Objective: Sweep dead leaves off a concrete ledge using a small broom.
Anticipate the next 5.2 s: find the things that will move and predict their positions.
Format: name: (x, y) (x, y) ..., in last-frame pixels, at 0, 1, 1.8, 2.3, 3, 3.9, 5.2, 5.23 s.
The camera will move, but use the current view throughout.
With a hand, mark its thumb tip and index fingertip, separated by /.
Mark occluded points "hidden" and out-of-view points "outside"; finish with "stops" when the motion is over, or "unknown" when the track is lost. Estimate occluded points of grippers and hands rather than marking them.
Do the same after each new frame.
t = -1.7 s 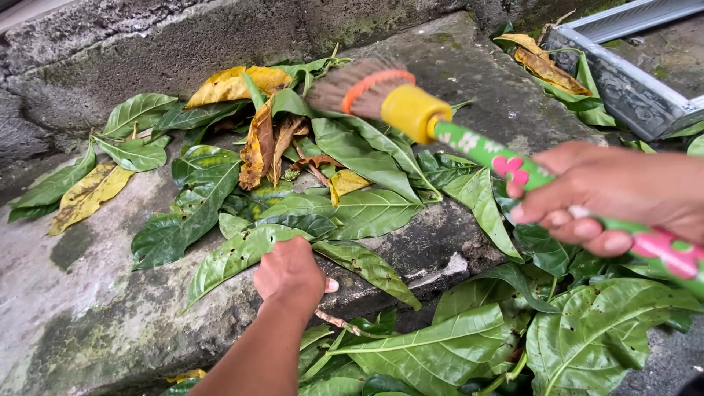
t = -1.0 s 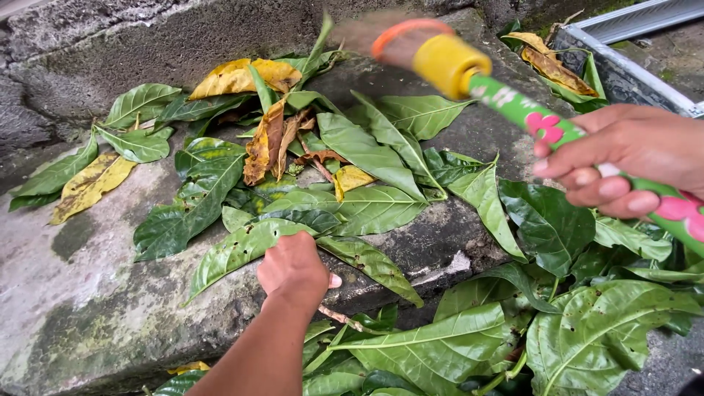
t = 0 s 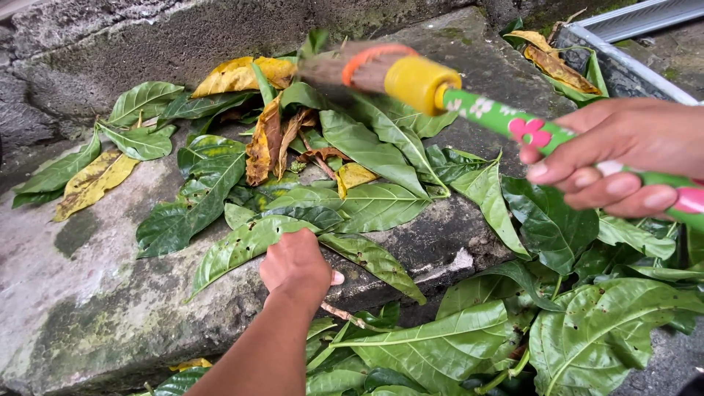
small broom with green floral handle: (466, 105) (474, 128) (513, 95) (504, 89) (484, 135) (494, 72) (487, 120) (475, 134)
narrow green leaf: (310, 47) (314, 70) (335, 59) (341, 69) (341, 69) (341, 66) (336, 78) (334, 80)
right hand: (537, 168)/(540, 174) (539, 200)/(547, 204) (557, 179)/(563, 173) (560, 172)/(568, 173) (526, 213)/(541, 210) (574, 157)/(556, 156) (522, 189)/(531, 191) (520, 196)/(532, 196)

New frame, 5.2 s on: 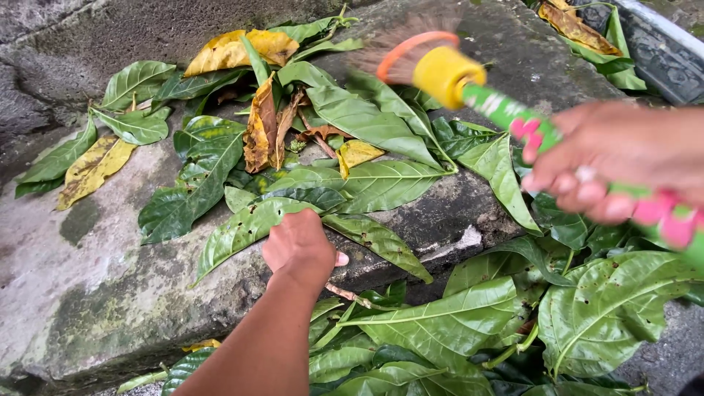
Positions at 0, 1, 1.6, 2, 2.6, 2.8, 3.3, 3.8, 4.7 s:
small broom with green floral handle: (484, 101) (509, 57) (517, 76) (502, 54) (505, 33) (482, 100) (506, 90) (510, 54) (467, 71)
narrow green leaf: (329, 47) (337, 42) (334, 41) (297, 16) (313, 9) (326, 43) (326, 43) (323, 26) (285, 34)
right hand: (534, 167)/(546, 167) (557, 138)/(566, 132) (563, 148)/(579, 150) (559, 137)/(554, 133) (573, 112)/(563, 107) (532, 182)/(548, 178) (551, 169)/(566, 161) (561, 133)/(572, 131) (556, 142)/(542, 142)

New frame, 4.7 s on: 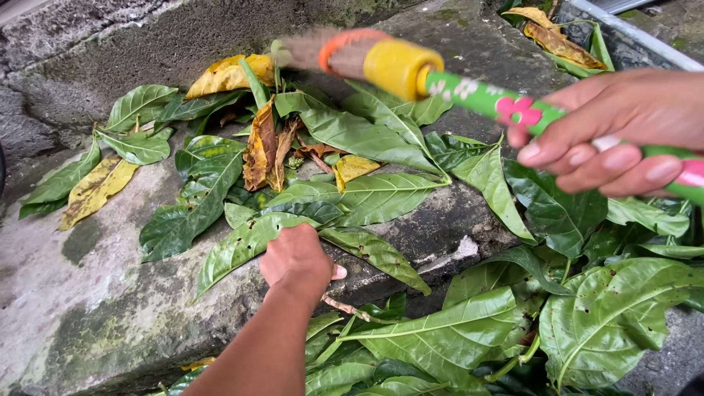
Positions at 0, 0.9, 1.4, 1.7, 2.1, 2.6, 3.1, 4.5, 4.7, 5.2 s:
small broom with green floral handle: (451, 88) (444, 122) (470, 119) (456, 89) (442, 120) (472, 108) (503, 104) (457, 111) (473, 59) (462, 87)
narrow green leaf: (278, 58) (307, 54) (318, 55) (282, 57) (305, 57) (314, 54) (314, 54) (314, 54) (290, 29) (290, 48)
right hand: (539, 152)/(526, 152) (508, 194)/(522, 191) (520, 197)/(525, 184) (537, 154)/(534, 156) (519, 176)/(520, 183) (526, 186)/(535, 181) (539, 174)/(552, 172) (518, 179)/(536, 171) (534, 130)/(538, 130) (542, 157)/(528, 152)

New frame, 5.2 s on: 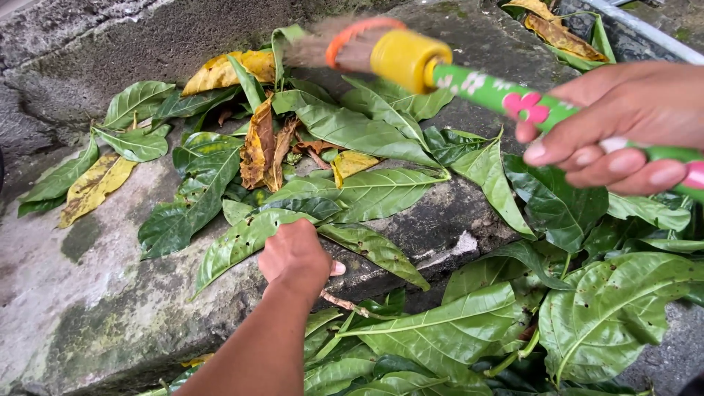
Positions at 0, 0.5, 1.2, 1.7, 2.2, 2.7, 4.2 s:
small broom with green floral handle: (458, 80) (437, 113) (466, 56) (463, 82) (447, 105) (462, 118) (469, 46)
narrow green leaf: (284, 44) (279, 60) (288, 56) (275, 64) (275, 69) (309, 67) (291, 47)
right hand: (539, 149)/(525, 145) (512, 187)/(514, 172) (551, 124)/(543, 126) (546, 146)/(544, 145) (527, 171)/(529, 169) (521, 199)/(540, 185) (554, 123)/(543, 118)

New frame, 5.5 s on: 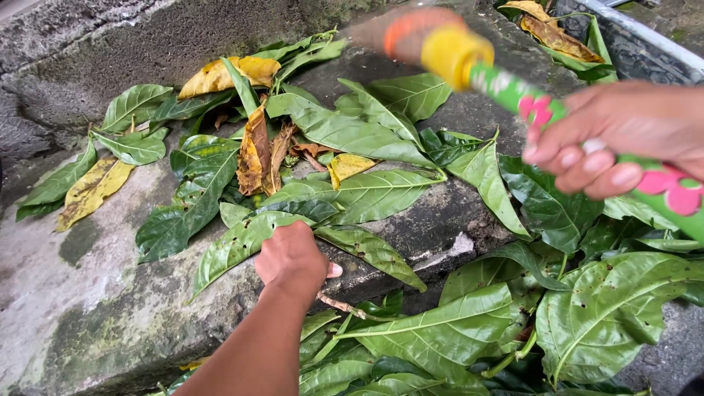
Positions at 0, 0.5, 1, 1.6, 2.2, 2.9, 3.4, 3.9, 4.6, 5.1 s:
small broom with green floral handle: (489, 82) (483, 47) (468, 48) (499, 43) (503, 28) (515, 39) (490, 47) (461, 91) (486, 54) (475, 82)
narrow green leaf: (315, 55) (318, 61) (313, 51) (314, 44) (315, 50) (319, 59) (306, 40) (292, 58) (288, 28) (301, 68)
right hand: (541, 152)/(556, 153) (528, 128)/(540, 127) (527, 128)/(538, 131) (559, 117)/(561, 120) (573, 114)/(568, 108) (558, 122)/(567, 114) (555, 120)/(559, 127) (558, 149)/(545, 153) (580, 129)/(559, 130) (557, 141)/(550, 144)

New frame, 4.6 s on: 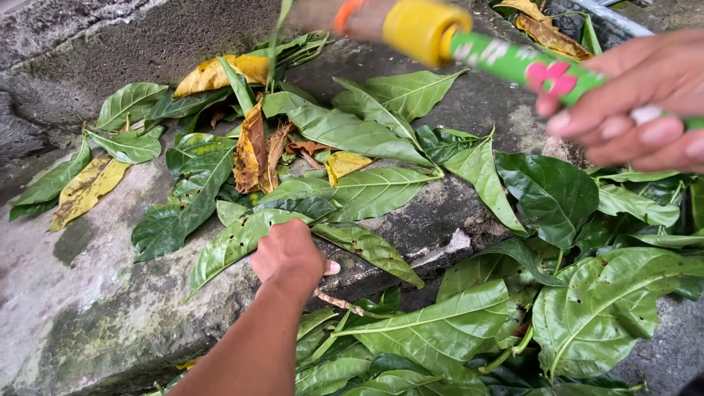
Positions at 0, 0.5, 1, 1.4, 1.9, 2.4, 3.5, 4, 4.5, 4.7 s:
small broom with green floral handle: (477, 51) (467, 79) (489, 82) (522, 87) (502, 64) (489, 53) (451, 97) (421, 118) (404, 137) (408, 108)
narrow green leaf: (279, 27) (294, 67) (313, 61) (313, 61) (313, 61) (285, 30) (296, 64) (302, 62) (298, 64) hidden
left hand: (328, 266)/(303, 248) (324, 265)/(304, 248) (326, 268)/(303, 248) (325, 266)/(302, 247) (326, 265)/(304, 247) (327, 268)/(305, 248) (328, 267)/(302, 247) (331, 271)/(306, 249) (329, 259)/(304, 236) (330, 247)/(306, 216)
right hand: (571, 124)/(551, 125) (549, 136)/(542, 140) (555, 143)/(555, 140) (573, 159)/(588, 157) (545, 139)/(558, 138) (551, 130)/(550, 130) (508, 187)/(530, 177) (489, 188)/(498, 176) (469, 208)/(483, 198) (482, 185)/(510, 186)

